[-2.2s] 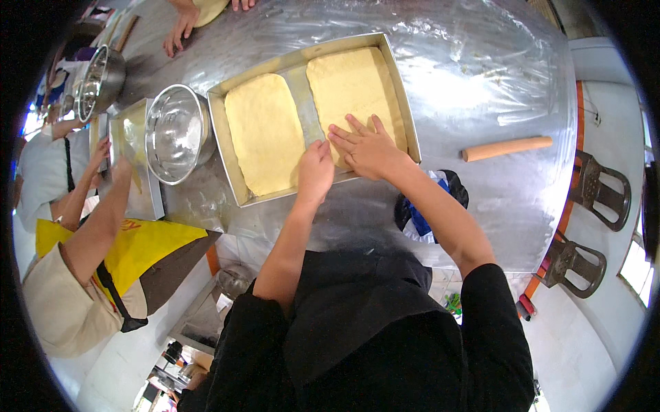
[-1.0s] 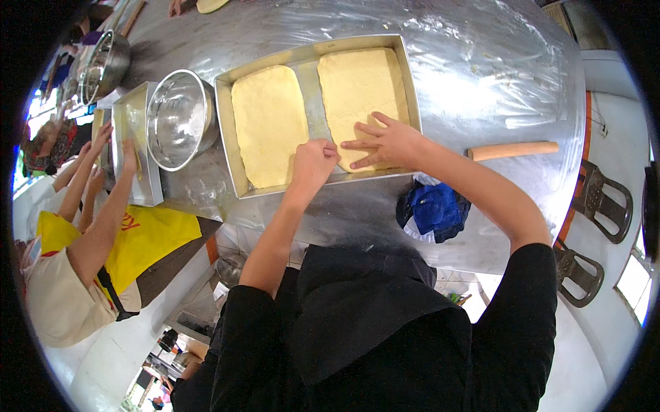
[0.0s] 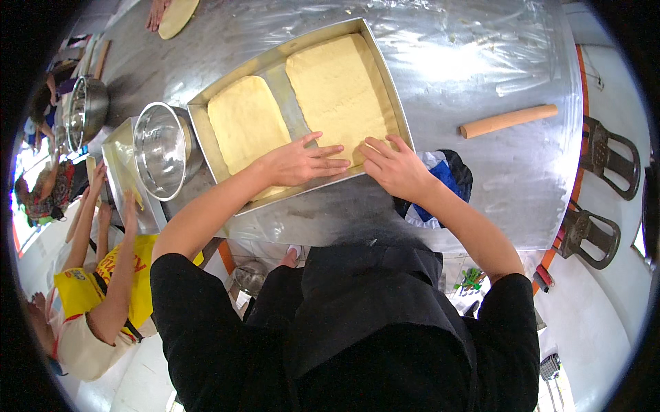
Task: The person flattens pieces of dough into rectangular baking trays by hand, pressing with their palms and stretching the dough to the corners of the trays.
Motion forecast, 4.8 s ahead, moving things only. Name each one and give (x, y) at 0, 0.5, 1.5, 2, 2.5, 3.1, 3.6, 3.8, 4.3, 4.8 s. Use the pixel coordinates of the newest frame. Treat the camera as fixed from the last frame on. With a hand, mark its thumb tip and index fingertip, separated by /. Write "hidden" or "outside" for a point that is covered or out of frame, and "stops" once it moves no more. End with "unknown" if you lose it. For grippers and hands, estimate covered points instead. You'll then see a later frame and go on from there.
wider rectangular sheet of yellow dough: (338, 98) (342, 97) (343, 99) (342, 104) (343, 104) (341, 107) (344, 105) (344, 106) (345, 105) (350, 107)
left hand: (315, 174)/(343, 170) (328, 167)/(357, 164) (317, 160)/(320, 147) (316, 170)/(320, 161) (320, 170)/(321, 164) (325, 132)/(295, 110) (317, 82)/(286, 70) (319, 79)/(287, 66) (342, 69)/(302, 59) (335, 71)/(300, 59)
right hand: (373, 173)/(370, 162) (377, 173)/(374, 165) (363, 165)/(334, 168) (362, 177)/(334, 177) (361, 177)/(334, 177) (361, 186)/(365, 173) unknown

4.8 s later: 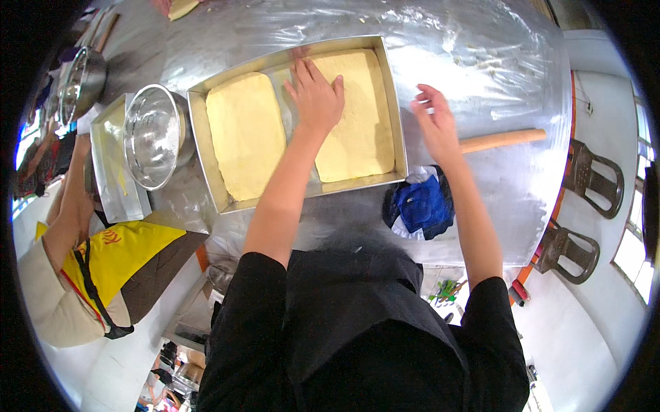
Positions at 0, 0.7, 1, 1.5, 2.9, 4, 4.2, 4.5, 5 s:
left hand: (338, 78)/(304, 61) (331, 81)/(305, 62) (326, 82)/(298, 65) (323, 89)/(301, 69) (299, 85)/(281, 64) (294, 90)/(272, 72) (297, 96)/(277, 75) (299, 88)/(283, 72) (284, 67)/(285, 66)
right hand: (415, 105)/(419, 89) (393, 123)/(398, 100) (385, 121)/(388, 97) (388, 120)/(390, 97) (343, 93)/(336, 61) (320, 85)/(306, 58) (319, 91)/(310, 61) (306, 94)/(301, 63) (298, 91)/(296, 61)

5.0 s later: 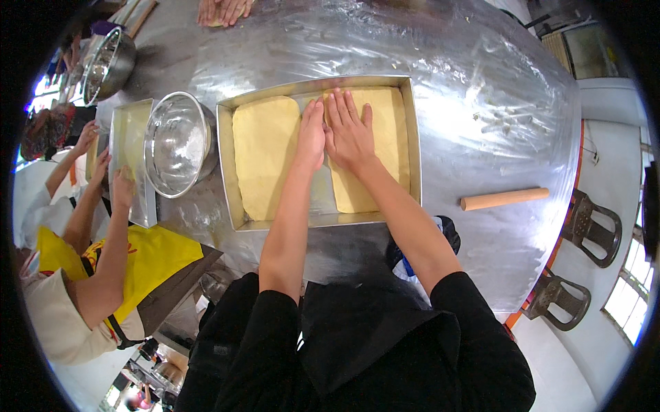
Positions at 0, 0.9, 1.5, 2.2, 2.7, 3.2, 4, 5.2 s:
left hand: (318, 102)/(317, 99) (313, 132)/(319, 130) (316, 155)/(325, 154) (332, 177)/(331, 180) (330, 193)/(322, 182) (335, 206)/(330, 198) (330, 207)/(331, 203) (384, 143)/(378, 108)
right hand: (326, 127)/(329, 97) (335, 157)/(331, 123) (334, 187)/(332, 157) (345, 210)/(338, 193) (365, 205)/(348, 193) (381, 206)/(377, 191) (379, 207)/(380, 197) (385, 213)/(384, 202)

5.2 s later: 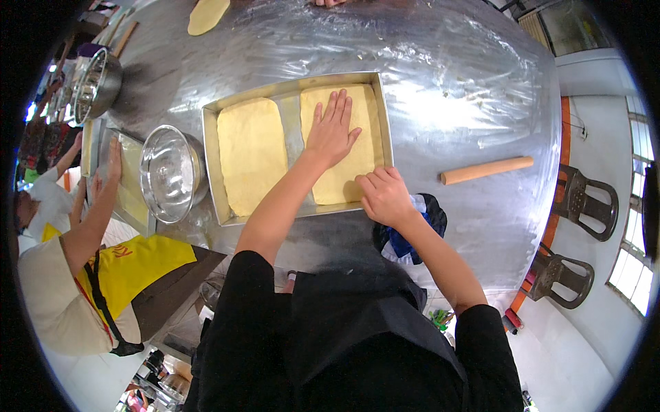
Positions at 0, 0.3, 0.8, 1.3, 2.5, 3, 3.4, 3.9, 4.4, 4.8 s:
left hand: (359, 130)/(350, 98) (372, 123)/(368, 93) (375, 119)/(373, 88) (374, 120)/(376, 86) (376, 121)/(373, 89) (376, 120)/(377, 89) (376, 117)/(378, 86) (361, 113)/(348, 84) (348, 113)/(340, 86) (358, 117)/(353, 90)
right hand: (365, 195)/(363, 184) (365, 200)/(367, 195) (368, 199)/(372, 198) stops

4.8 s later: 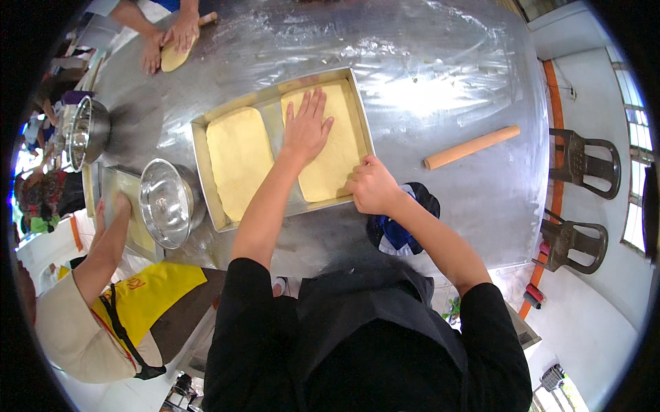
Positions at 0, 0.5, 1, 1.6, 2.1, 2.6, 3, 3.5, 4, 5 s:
left hand: (330, 118)/(321, 93) (334, 117)/(327, 88) (352, 112)/(340, 85) (349, 108)/(344, 84) (353, 110)/(346, 85) (346, 123)/(341, 98) (349, 158)/(349, 124) (333, 197)/(350, 160) (308, 201)/(338, 159) (321, 200)/(338, 150)

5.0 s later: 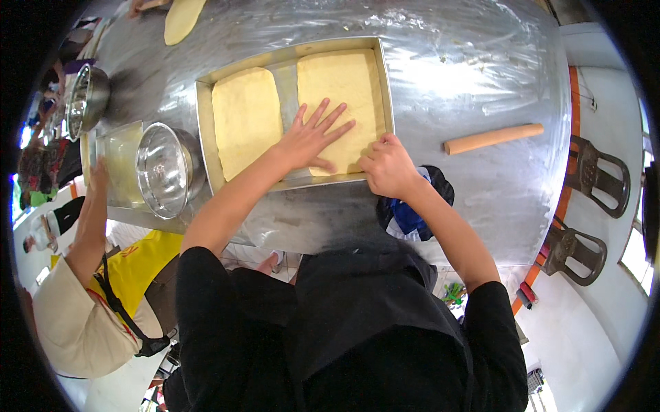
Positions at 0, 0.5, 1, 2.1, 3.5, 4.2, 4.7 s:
left hand: (330, 173)/(354, 122) (353, 169)/(365, 121) (364, 165)/(363, 113) (364, 156)/(371, 113) (363, 152)/(376, 128) (366, 138)/(382, 120) (373, 142)/(388, 124)
right hand: (368, 172)/(370, 170) (375, 171)/(375, 168) (382, 165)/(370, 152) (386, 163)/(372, 148) (394, 159)/(390, 133) (395, 157)/(393, 130) (403, 154)/(400, 126)

